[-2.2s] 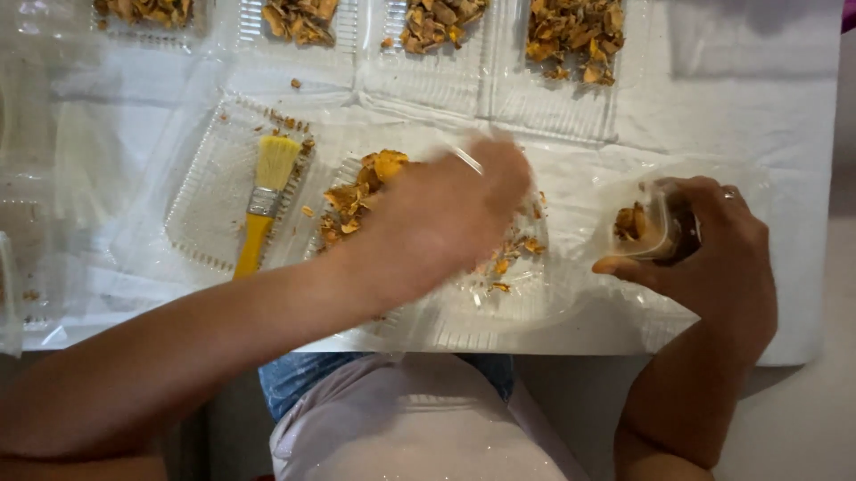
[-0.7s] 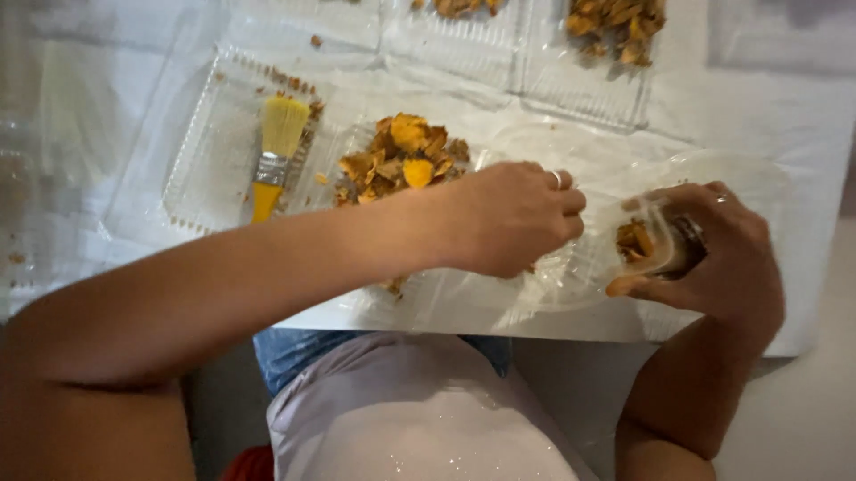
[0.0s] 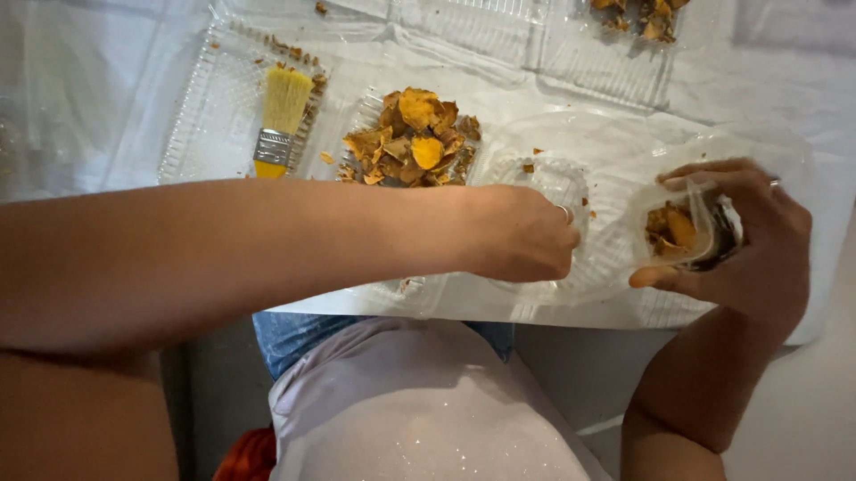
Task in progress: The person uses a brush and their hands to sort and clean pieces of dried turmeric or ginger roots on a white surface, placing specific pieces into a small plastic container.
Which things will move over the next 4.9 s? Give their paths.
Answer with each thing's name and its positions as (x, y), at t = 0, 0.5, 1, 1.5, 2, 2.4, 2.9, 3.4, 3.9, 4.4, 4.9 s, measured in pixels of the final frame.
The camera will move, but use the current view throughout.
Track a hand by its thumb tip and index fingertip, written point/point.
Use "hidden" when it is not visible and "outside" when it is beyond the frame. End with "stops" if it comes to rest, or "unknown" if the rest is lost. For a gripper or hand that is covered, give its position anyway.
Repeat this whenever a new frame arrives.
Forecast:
clear zip bag of dried turmeric: (686, 227) (681, 220) (690, 203) (719, 219) (705, 227) (682, 218) (701, 199) (697, 199) (697, 199) (700, 197) (713, 199)
bunch of small turmeric scraps: hidden (645, 183) (677, 145) hidden hidden hidden hidden hidden hidden hidden hidden
left hand: (536, 248)/(523, 260) (625, 192)/(634, 207) (673, 198)/(656, 198) (682, 207)/(681, 217) (678, 204)/(670, 201) (644, 194)/(651, 202) (532, 203)/(550, 172) (532, 233)/(586, 203) (548, 249)/(591, 209) (537, 248)/(572, 217) (509, 233)/(529, 231)
right hand: (630, 288)/(682, 186) (615, 267)/(691, 163) (619, 227)/(697, 159) (636, 257)/(789, 136) (614, 206)/(746, 138) (607, 203)/(728, 136) (612, 229)/(773, 116) (605, 230)/(759, 118) (610, 231)/(759, 119) (612, 230)/(760, 120) (621, 228)/(776, 121)

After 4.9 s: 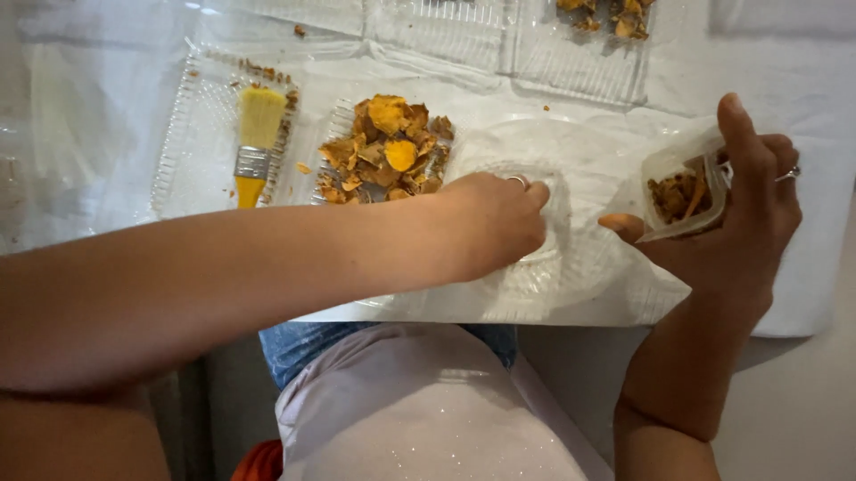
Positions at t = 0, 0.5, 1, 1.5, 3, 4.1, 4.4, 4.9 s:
clear zip bag of dried turmeric: (682, 191) (684, 194) (686, 195) (684, 200) hidden (688, 192) (718, 211) (542, 315)
left hand: (492, 237)/(514, 234) (514, 247)/(518, 253) (498, 243)/(511, 247) (500, 236)/(504, 252) (756, 164)/(824, 129) (631, 216)/(656, 205) (711, 336)/(684, 195) (509, 335)/(569, 302)
right hand: (597, 225)/(735, 111) (598, 225)/(736, 112) (602, 224)/(736, 114) (599, 243)/(727, 128) (616, 204)/(750, 132) (607, 202)/(736, 125) (623, 239)/(795, 162) (629, 280)/(601, 199)

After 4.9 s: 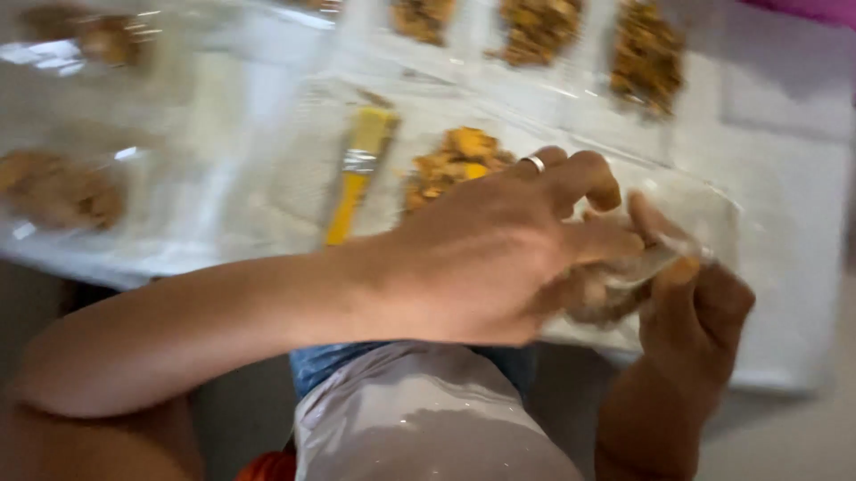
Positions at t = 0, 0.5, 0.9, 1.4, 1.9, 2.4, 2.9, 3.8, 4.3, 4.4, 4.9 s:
clear zip bag of dried turmeric: (613, 283) (553, 299) (500, 277) (493, 324) (480, 358) (382, 297) (55, 159) (87, 158) stops
yellow-handled paintbrush: (358, 163) (358, 163) (358, 163) (358, 163) (358, 163) (358, 163) (358, 163) (358, 163) (358, 163) (358, 163) (379, 174)
round clear plastic clamshell container: (655, 234) (655, 234) (655, 234) (655, 234) (655, 234) (655, 234) (655, 234) (620, 260) (644, 243) (641, 243) (595, 235)
left hand: (592, 289)/(642, 264) (531, 314)/(563, 281) (496, 267)/(509, 213) (487, 285)/(476, 277) (459, 334)/(442, 318) (367, 301)/(342, 283) outside (325, 234)/(318, 199) (371, 244)/(352, 186) (374, 243)/(362, 187) (391, 247)/(396, 203)
right hand: (680, 264)/(653, 211) (606, 279)/(587, 241) (541, 262)/(531, 237) (536, 285)/(526, 283) (513, 312)/(508, 318) (502, 354)/(508, 295) (580, 306)/(574, 281) (656, 336)/(626, 314) (674, 306)/(727, 276) (680, 303)/(712, 277) (615, 304)/(617, 293)

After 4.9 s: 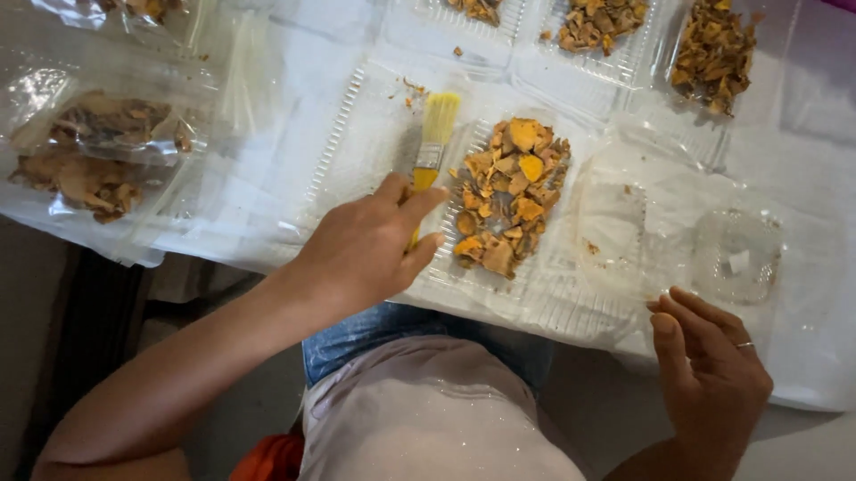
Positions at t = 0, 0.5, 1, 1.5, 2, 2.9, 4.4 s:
yellow-handled paintbrush: (428, 159) (373, 174) (356, 195) (464, 220) (415, 215) (440, 209) (421, 230)
dried turmeric slice: hidden hidden hidden (573, 205) (681, 231) (619, 262) hidden
dried turmeric slice: hidden hidden hidden hidden hidden (548, 181) (626, 262)
left hand: (437, 238)/(443, 191) (369, 203)/(395, 183) (378, 247)/(369, 200) (430, 242)/(439, 218) (392, 241)/(396, 214) (402, 262)/(416, 226) (405, 261)/(406, 236)
right hand: (665, 313)/(668, 302) (707, 304)/(707, 302) (524, 180)/(535, 176) (589, 204)/(578, 218) (695, 243)/(698, 238) (564, 189)/(548, 177) (516, 261)/(514, 241)

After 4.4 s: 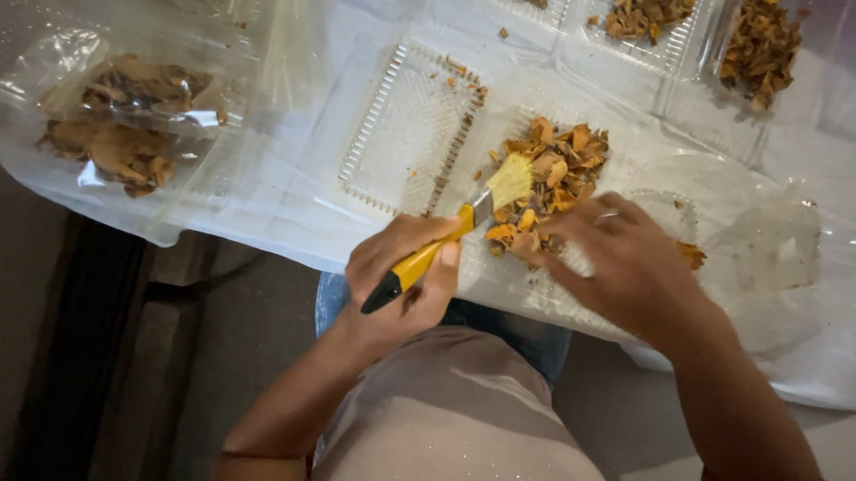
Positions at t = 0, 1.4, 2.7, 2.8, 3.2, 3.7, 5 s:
yellow-handled paintbrush: (468, 218) (445, 228) (432, 217) (432, 217) (436, 224) (526, 256) (456, 242)
left hand: (451, 250)/(452, 224) (423, 260)/(424, 236) (403, 242)/(407, 223) (400, 242)/(404, 223) (406, 251)/(410, 230) (503, 306)/(512, 284) (438, 273)/(437, 253)
right hand: (548, 255)/(546, 235) (664, 224)/(665, 189) (700, 264)/(700, 250) (671, 264)/(670, 252) (578, 217)/(581, 204) (590, 213)/(586, 197) (565, 189)/(553, 175)

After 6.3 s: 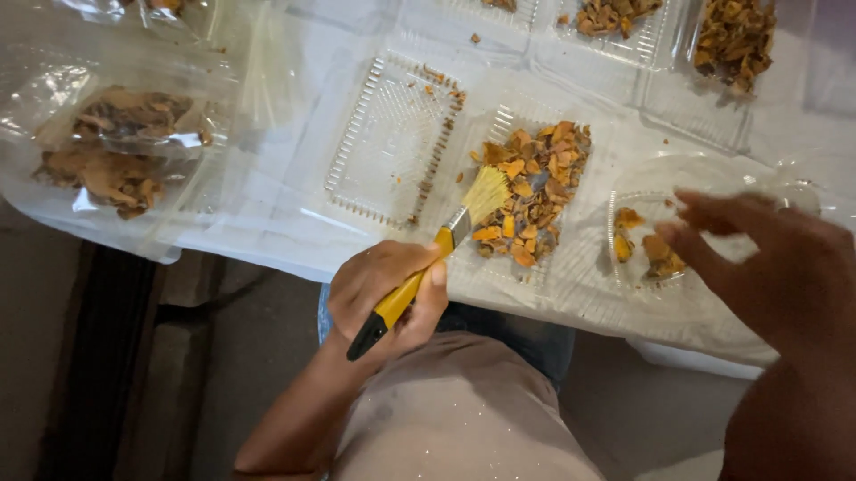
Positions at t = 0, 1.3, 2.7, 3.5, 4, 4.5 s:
yellow-handled paintbrush: (447, 238) (489, 255) (474, 246) (432, 234) (440, 249) (481, 251)
dried turmeric slice: hidden hidden hidden hidden (515, 210) (545, 209)
left hand: (438, 268)/(431, 250) (489, 281)/(489, 273) (468, 284)/(474, 276) (423, 269)/(415, 249) (425, 305)/(424, 302) (450, 302)/(462, 286)
right hand: (660, 227)/(671, 197) (610, 190)/(619, 182) (560, 192)/(557, 163) (548, 231)/(538, 207) (529, 215)/(522, 198) (557, 217)/(559, 199)

